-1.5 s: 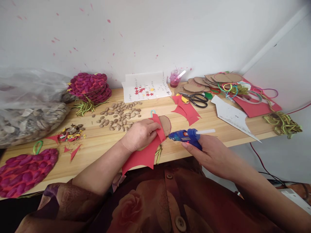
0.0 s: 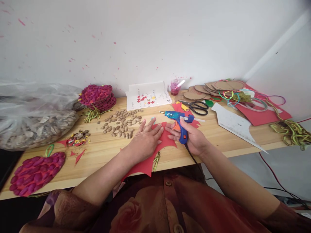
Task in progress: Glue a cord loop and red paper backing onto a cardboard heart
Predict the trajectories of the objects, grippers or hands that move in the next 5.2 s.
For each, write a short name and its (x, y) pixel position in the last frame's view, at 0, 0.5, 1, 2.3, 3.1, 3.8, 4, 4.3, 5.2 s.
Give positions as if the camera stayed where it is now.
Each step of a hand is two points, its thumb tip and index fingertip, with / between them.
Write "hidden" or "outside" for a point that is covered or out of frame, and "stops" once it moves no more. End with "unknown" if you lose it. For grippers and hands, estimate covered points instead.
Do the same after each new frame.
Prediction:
blue hot glue gun: (179, 120) (179, 120) (180, 120) (184, 118) (180, 121) (178, 121) (178, 122) (180, 125) (187, 135)
red paper sheet with curved cutouts: (150, 157) (158, 133) (159, 132) (151, 155) stops
left hand: (160, 140)/(164, 129) (162, 152)/(166, 142) (162, 158)/(167, 146) (159, 133)/(166, 127) (159, 132)/(161, 135) stops
right hand: (179, 119)/(173, 122) (179, 118)/(173, 123) (180, 118)/(172, 122) (184, 118)/(174, 122) (175, 126)/(182, 137) (174, 126)/(182, 136) (174, 127)/(184, 137) (176, 130)/(187, 142) (183, 140)/(195, 150)

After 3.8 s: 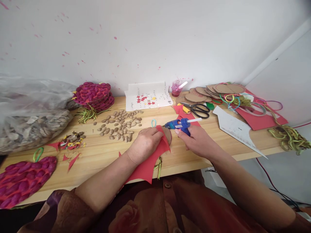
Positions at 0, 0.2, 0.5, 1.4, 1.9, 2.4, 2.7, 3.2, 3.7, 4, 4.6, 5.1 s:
blue hot glue gun: (181, 125) (181, 126) (184, 129) (191, 140) (190, 143) (194, 142) (204, 136) (201, 129) (200, 129) (199, 129) (178, 121) (191, 123)
red paper sheet with curved cutouts: (151, 161) (151, 161) (151, 161) (150, 162) (149, 163) (150, 162) (150, 163) (166, 143) (167, 142) (166, 140) (159, 134) (164, 137)
cardboard heart with cord loop: (166, 135) (166, 135) (166, 135) (166, 135) (166, 135) (166, 135) (166, 135) (166, 135) (166, 135) (166, 135) (148, 137) (149, 135)
left hand: (161, 136)/(162, 138) (161, 136)/(162, 137) (161, 136)/(162, 138) (160, 136)/(161, 137) (160, 137)/(162, 137) (162, 137)/(165, 131) (165, 141)/(166, 136) (164, 141)/(166, 130) (161, 145)/(168, 140) (167, 151)/(171, 147) (164, 154)/(173, 147) (169, 152)/(172, 147)
right hand: (176, 130)/(185, 140) (177, 131)/(187, 142) (179, 134)/(190, 147) (186, 145)/(198, 157) (186, 148)/(198, 159) (189, 149)/(198, 160) (202, 135)/(197, 145) (203, 127)/(197, 134) (201, 126)/(195, 132) (200, 125)/(195, 132) (178, 119)/(171, 124) (192, 121)/(184, 126)

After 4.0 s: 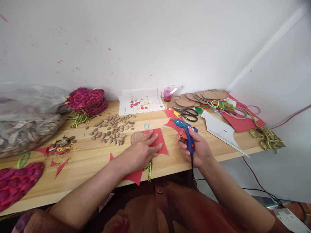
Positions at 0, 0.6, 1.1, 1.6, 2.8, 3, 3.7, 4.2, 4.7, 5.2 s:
blue hot glue gun: (187, 131) (168, 124) (180, 126) (182, 130) (177, 130) stops
red paper sheet with curved cutouts: (157, 142) (151, 137) (155, 140) (158, 147) (155, 151) stops
left hand: (158, 153)/(162, 149) (156, 157)/(164, 150) (159, 154)/(163, 149) (157, 144)/(163, 143) (158, 140)/(159, 141) stops
right hand: (188, 128)/(183, 134) (168, 122)/(161, 127) (181, 124)/(174, 128) (182, 130)/(176, 134) (172, 133)/(180, 144) (172, 133)/(182, 144) (174, 134)/(184, 144) (171, 134)/(181, 144) (172, 134)/(182, 143) (174, 135)/(183, 143)

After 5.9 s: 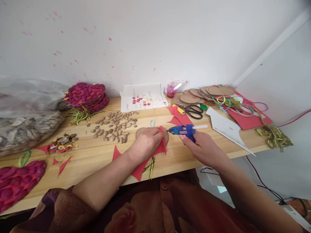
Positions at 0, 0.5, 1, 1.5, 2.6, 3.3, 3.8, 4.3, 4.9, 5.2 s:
blue hot glue gun: (186, 131) (187, 134) (187, 135) (186, 132) (188, 139) (187, 142) (186, 144) stops
right hand: (182, 135)/(192, 144) (183, 139)/(193, 148) (184, 140)/(194, 149) (182, 137)/(191, 146) (184, 143)/(194, 154) (183, 147)/(194, 157) (183, 149)/(195, 160) stops

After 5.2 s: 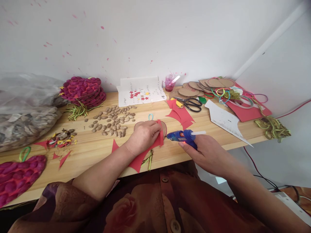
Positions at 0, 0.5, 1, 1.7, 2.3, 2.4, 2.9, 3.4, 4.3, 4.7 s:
blue hot glue gun: (184, 137) (184, 138) (193, 129) (199, 123) (202, 125) (203, 125) (207, 125) (223, 122) (214, 126) (215, 128)
red paper sheet with curved cutouts: (155, 144) (154, 144) (156, 142) (162, 138) (161, 132) (158, 128) (158, 127) (158, 126) (158, 127) (156, 130)
left hand: (158, 130)/(159, 134) (158, 130)/(159, 134) (158, 131)/(161, 128) (162, 135)/(165, 128) (167, 140)/(165, 129) (168, 145)/(166, 132) (169, 146)/(166, 132) (172, 147)/(167, 130) (162, 139)/(172, 126) (162, 146)/(173, 134)
right hand: (182, 142)/(193, 152) (181, 143)/(193, 153) (187, 129)/(186, 140) (194, 122)/(187, 131) (197, 122)/(190, 132) (197, 122)/(190, 132) (202, 121)/(196, 129) (222, 119)/(214, 123) (209, 123)/(204, 126) (209, 122)/(202, 128)

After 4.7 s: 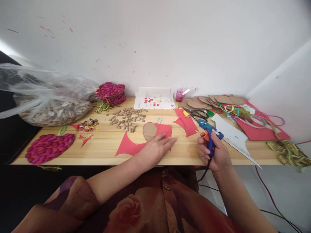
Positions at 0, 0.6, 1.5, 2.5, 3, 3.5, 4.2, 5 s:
blue hot glue gun: (210, 132) (237, 139) (226, 135) (228, 134) (218, 137) (198, 144) stops
red paper sheet with curved cutouts: (161, 131) (157, 139) (148, 144) (150, 143) (149, 144) (148, 145) (148, 149) (145, 149)
black scissors: (196, 114) (196, 114) (196, 114) (196, 114) (195, 114) (201, 122) (172, 168) (163, 158)
left hand: (163, 147)/(175, 138) (146, 147)/(149, 145) (128, 154)/(128, 153) (124, 157)/(125, 153) (124, 155)/(126, 153) (133, 162)/(137, 153) (133, 160)/(137, 158) (134, 159)/(137, 157)
right hand: (209, 131)/(202, 135) (237, 132)/(226, 140) (236, 135)/(234, 132) (232, 146)/(242, 160) (201, 120)/(200, 116) (199, 131)/(199, 127) (167, 167)/(175, 178) (157, 151)/(165, 171)

